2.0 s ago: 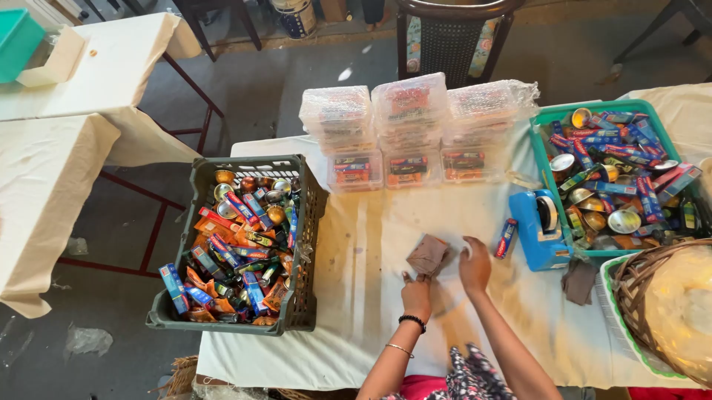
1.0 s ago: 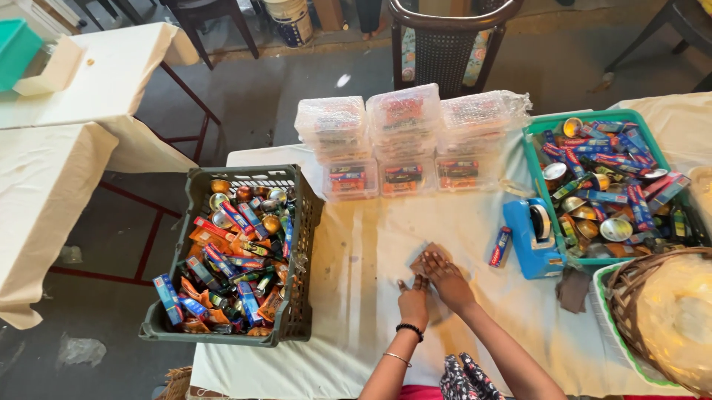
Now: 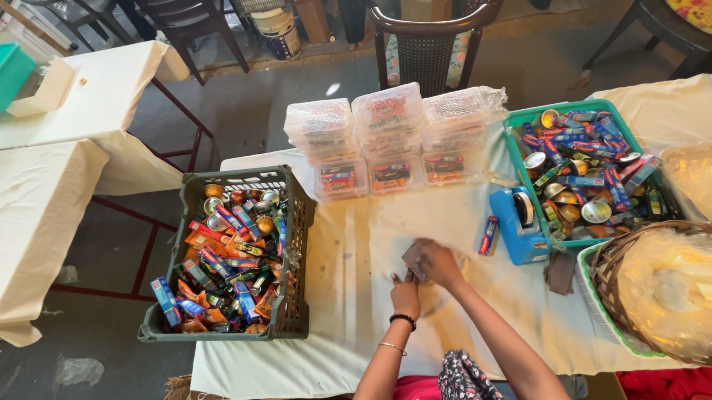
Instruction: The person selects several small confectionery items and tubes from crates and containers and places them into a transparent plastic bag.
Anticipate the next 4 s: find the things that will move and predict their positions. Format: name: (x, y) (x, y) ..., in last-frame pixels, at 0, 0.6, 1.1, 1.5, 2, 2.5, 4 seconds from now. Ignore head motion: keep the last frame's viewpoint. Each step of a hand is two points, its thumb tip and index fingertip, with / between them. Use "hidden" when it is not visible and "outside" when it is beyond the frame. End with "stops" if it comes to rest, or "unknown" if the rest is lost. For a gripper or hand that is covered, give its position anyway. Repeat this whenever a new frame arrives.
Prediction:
brown wiping cloth: (415, 258) (410, 249) (413, 240) (432, 244) (445, 267) (446, 288) (409, 243)
orange sachet: (409, 274) (412, 267) (415, 261) (416, 256) (415, 263) (410, 256) (400, 264)
left hand: (408, 290)/(415, 269) (409, 286)/(407, 274) (407, 293)/(414, 267) (407, 293)/(413, 266) (422, 293)/(413, 286) (412, 268)/(403, 259) (410, 294)/(405, 273)
right hand: (420, 259)/(419, 250) (406, 275)/(397, 257) (406, 256)/(401, 235) (421, 258)/(421, 233) (435, 283)/(433, 260) (440, 308)/(432, 286) (401, 266)/(397, 246)

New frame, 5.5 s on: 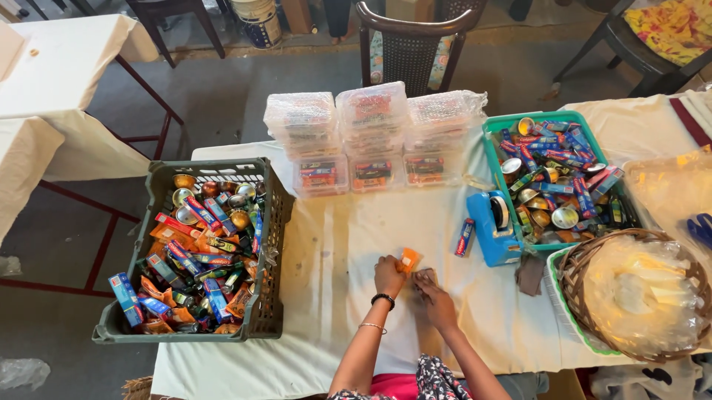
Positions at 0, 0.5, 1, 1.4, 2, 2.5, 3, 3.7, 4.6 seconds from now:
brown wiping cloth: (424, 279) (424, 278) (417, 272) (417, 268) (414, 264) (415, 264) (417, 256) (419, 259) (429, 258)
orange sachet: (408, 260) (409, 259) (408, 258) (406, 254) (405, 252) (405, 255) (404, 259) (411, 256) (393, 262)
left hand: (405, 273)/(397, 265) (406, 272)/(401, 265) (401, 267)/(399, 265) (402, 260)/(403, 262) (404, 262)/(404, 263) (409, 268)/(404, 268) (404, 266)/(405, 267) (412, 268)/(408, 248) (391, 258)/(392, 252)
right hand: (422, 294)/(415, 277) (421, 290)/(416, 276) (424, 271)/(423, 262) (416, 281)/(407, 270) (414, 269)/(408, 262) (413, 255)/(412, 254) (428, 250)/(422, 251) (417, 257)/(417, 248) (447, 247)/(435, 249)

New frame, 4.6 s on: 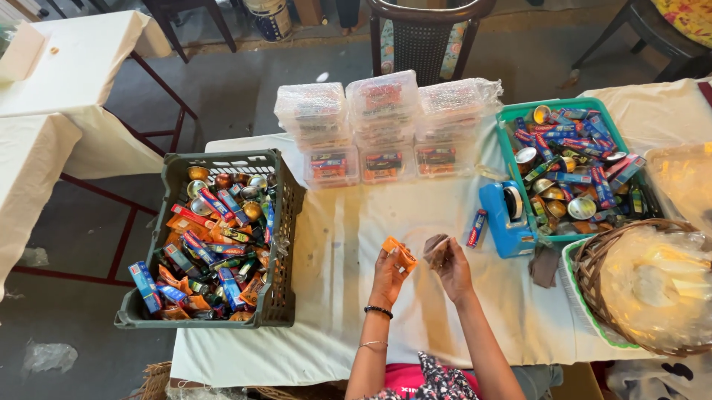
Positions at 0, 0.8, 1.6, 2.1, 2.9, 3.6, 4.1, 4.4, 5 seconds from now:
brown wiping cloth: (436, 250) (420, 249) (400, 253) (399, 280) (437, 255) (449, 261) (473, 244) (419, 254) (448, 259)
orange sachet: (399, 253) (406, 252) (387, 261) (376, 266) (418, 256) (423, 244) (421, 246) (404, 251) (421, 256)
left hand: (397, 249)/(398, 243) (407, 252)/(414, 246) (388, 250)/(400, 241) (370, 249)/(379, 235) (402, 247)/(413, 244) (409, 247)/(407, 233) (406, 249)/(405, 235) stops
right hand: (454, 239)/(441, 240) (422, 240)/(415, 246) (400, 253)/(391, 240) (403, 288)/(394, 279) (431, 239)/(430, 246) (440, 242)/(439, 234) (479, 234)/(488, 222) (437, 241)/(431, 231) (448, 250)/(449, 252)

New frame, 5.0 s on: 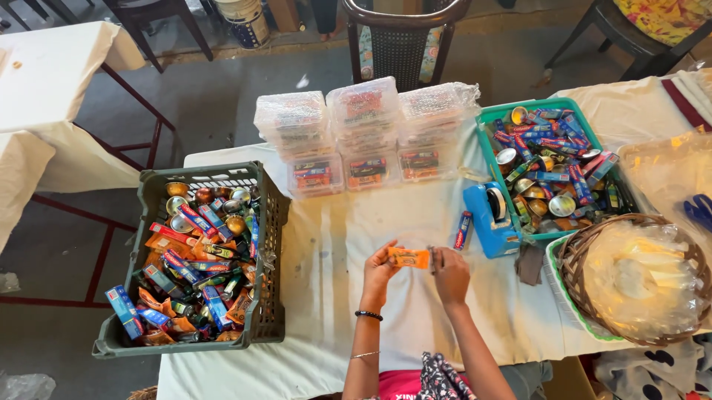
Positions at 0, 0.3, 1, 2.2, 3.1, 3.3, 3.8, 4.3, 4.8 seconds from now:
brown wiping cloth: (435, 260) (436, 251) (412, 259) (409, 264) (422, 274) (424, 269) (427, 267) (422, 268) (415, 267)
orange sachet: (408, 258) (397, 260) hidden (397, 259) (415, 260) (424, 258) (419, 265) (416, 267) (413, 251)
left hand: (394, 256)/(396, 241) (385, 260)/(385, 246) (399, 264)/(402, 250) (395, 260)/(399, 252) (408, 262)/(409, 251) (421, 273)/(418, 250) (415, 265)/(413, 261) (418, 263)/(411, 252) (410, 256)/(404, 243)
right hand: (434, 251)/(435, 253) (434, 246)/(452, 228) (430, 248)/(425, 257) (403, 267)/(405, 255) (416, 265)/(414, 265) (424, 259)/(420, 260) (423, 272)/(425, 259) (425, 264)/(425, 260) (418, 268)/(417, 244)

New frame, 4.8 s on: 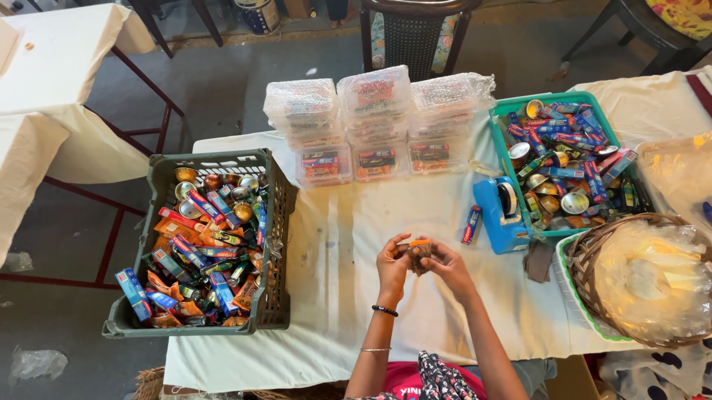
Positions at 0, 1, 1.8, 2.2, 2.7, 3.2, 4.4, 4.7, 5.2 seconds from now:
brown wiping cloth: (421, 259) (408, 258) (414, 250) (415, 254) (448, 271) (451, 288) (441, 275) stops
orange sachet: (419, 243) (397, 242) (395, 241) (396, 245) (405, 250) (455, 215) stops
small dark green bottle: hidden hidden hidden hidden hidden hidden (238, 227) (223, 229) (223, 233)
left hand: (416, 248)/(410, 235) (389, 241)/(392, 242) (385, 238)/(390, 238) (390, 240)/(394, 241) (384, 245)/(389, 248) (441, 267)/(444, 262) (253, 229)/(240, 226) (235, 219)/(228, 233) (237, 224)/(227, 241)
right hand: (424, 261)/(424, 236) (410, 258)/(409, 250) (416, 249)/(418, 246) (417, 253)/(418, 248) (450, 269)/(449, 262) (453, 285)/(447, 278) stops

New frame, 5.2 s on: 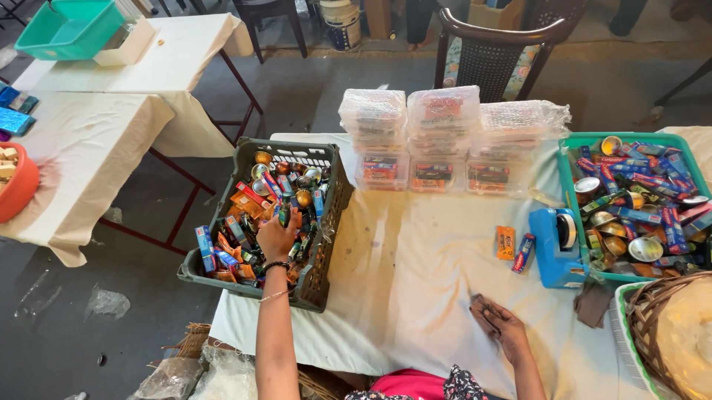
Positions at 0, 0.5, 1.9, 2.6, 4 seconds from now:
brown wiping cloth: (479, 304) (480, 310) (490, 292) (446, 271) (470, 262)
small dark green bottle: (284, 216) (315, 198) (464, 266) (464, 273) (449, 271)
left hand: (297, 210)/(285, 224) (322, 207)/(303, 182) (442, 279)/(440, 263) stops
right hand: (488, 311)/(487, 302) (488, 316)/(486, 304) (492, 291)/(491, 280) (444, 289)/(442, 264) (476, 282)/(466, 258)

